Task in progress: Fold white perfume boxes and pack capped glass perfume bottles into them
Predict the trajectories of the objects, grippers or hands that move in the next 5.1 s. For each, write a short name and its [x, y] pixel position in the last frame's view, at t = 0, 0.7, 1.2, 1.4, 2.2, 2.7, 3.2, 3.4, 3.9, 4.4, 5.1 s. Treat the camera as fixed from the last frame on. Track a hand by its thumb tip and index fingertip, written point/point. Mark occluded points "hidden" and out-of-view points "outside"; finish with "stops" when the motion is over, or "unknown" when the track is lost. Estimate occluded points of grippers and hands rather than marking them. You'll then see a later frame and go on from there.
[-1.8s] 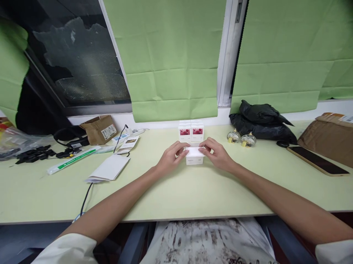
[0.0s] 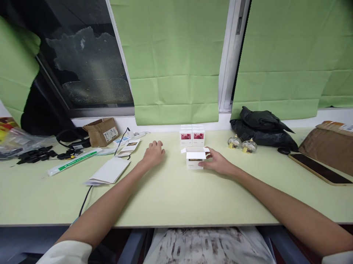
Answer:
white perfume box with gold picture: [195, 159] [208, 147] stops
white perfume box with gold picture: [130, 147] [128, 147] [129, 148] [131, 147] [174, 153] [181, 160] [188, 161] [189, 159] [188, 160] [188, 158] [186, 160]
left hand: [163, 149]/[163, 146] [143, 150]/[135, 144] [146, 149]/[136, 144] [148, 149]/[139, 145] [169, 158]/[177, 155] [172, 168]/[182, 158] [181, 175]/[190, 157] [185, 174]/[191, 153] [181, 173]/[189, 155] [184, 170]/[191, 149] [177, 172]/[190, 155]
right hand: [200, 163]/[198, 153] [211, 149]/[211, 145] [210, 154]/[211, 146] [212, 157]/[217, 150] [201, 164]/[206, 167] [198, 167]/[194, 159] [199, 166]/[195, 157] [199, 164]/[197, 157] [198, 163]/[195, 161] [200, 158]/[194, 149] [196, 170]/[192, 160]

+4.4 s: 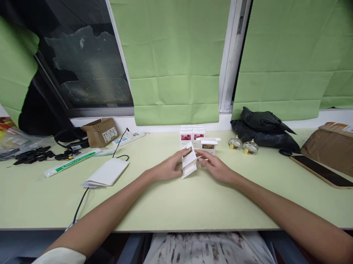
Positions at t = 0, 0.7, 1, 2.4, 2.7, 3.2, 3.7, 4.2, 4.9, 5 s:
left hand: [184, 171]/[192, 150] [177, 173]/[190, 156] [185, 174]/[191, 158] [185, 168]/[192, 160] [177, 175]/[191, 159] [188, 172]/[191, 158] stops
right hand: [201, 159]/[195, 151] [197, 172]/[192, 162] [196, 170]/[195, 162] [201, 166]/[201, 162] [204, 167]/[202, 164] [204, 164]/[198, 166] [198, 167]/[194, 168] [198, 164]/[193, 163] [196, 166]/[192, 164] [195, 167]/[192, 164]

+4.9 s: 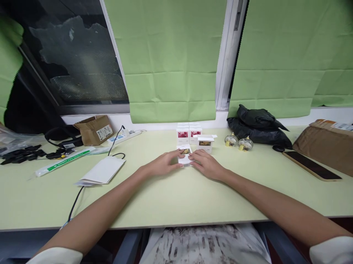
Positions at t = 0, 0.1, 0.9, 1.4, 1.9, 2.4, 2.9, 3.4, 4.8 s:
white perfume box with gold picture: [185, 155] [185, 155] [185, 159] [188, 163] [188, 157] [187, 158] [188, 157] stops
left hand: [184, 166]/[187, 157] [184, 166]/[187, 157] [180, 157]/[177, 143] [185, 167]/[183, 143] [185, 159]/[178, 143] [181, 154]/[181, 148] [178, 149]/[183, 150] [180, 152]/[182, 153] [187, 157]/[187, 155]
right hand: [192, 163]/[189, 161] [192, 164]/[189, 161] [191, 165]/[189, 162] [194, 159]/[193, 148] [197, 154]/[197, 142] [197, 154]/[194, 154] [199, 153]/[193, 154] [201, 149]/[194, 147] [195, 156]/[192, 155]

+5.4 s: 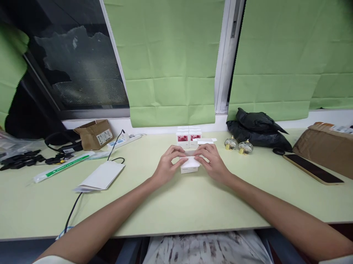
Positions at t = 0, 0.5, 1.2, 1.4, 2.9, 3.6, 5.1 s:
left hand: [186, 159]/[188, 158] [184, 159]/[188, 156] [187, 161]/[188, 161] [186, 162]/[190, 157] [189, 169]/[187, 158] [187, 173]/[187, 158] [184, 168]/[181, 158]
right hand: [197, 157]/[193, 156] [193, 163]/[192, 157] [194, 160]/[193, 156] [195, 160]/[192, 153] [198, 162]/[194, 151] [196, 164]/[195, 147] [215, 150]/[219, 140]

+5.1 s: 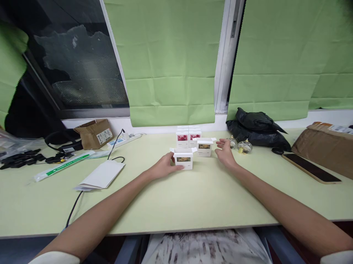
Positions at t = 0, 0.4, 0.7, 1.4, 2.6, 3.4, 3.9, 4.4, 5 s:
white perfume box with gold picture: [184, 160] [184, 160] [180, 156] [177, 148] stops
white cardboard box insert: [103, 175] [103, 175] [103, 175] [103, 175] [103, 175] [109, 174] [128, 176] [187, 176] [186, 165]
left hand: [184, 167]/[181, 157] [184, 166]/[182, 155] [180, 160]/[177, 153] [177, 153]/[173, 148] [177, 157]/[173, 147] [123, 172]/[115, 165] [138, 179]/[139, 165] [187, 188]/[193, 167] [192, 163]/[180, 145]
right hand: [215, 150]/[219, 140] [204, 154]/[209, 144] [205, 152]/[208, 144] [204, 152]/[205, 145] [204, 153]/[204, 147] [207, 159]/[211, 159] [207, 159]/[210, 159] [207, 159]/[210, 159] [198, 162]/[201, 172]

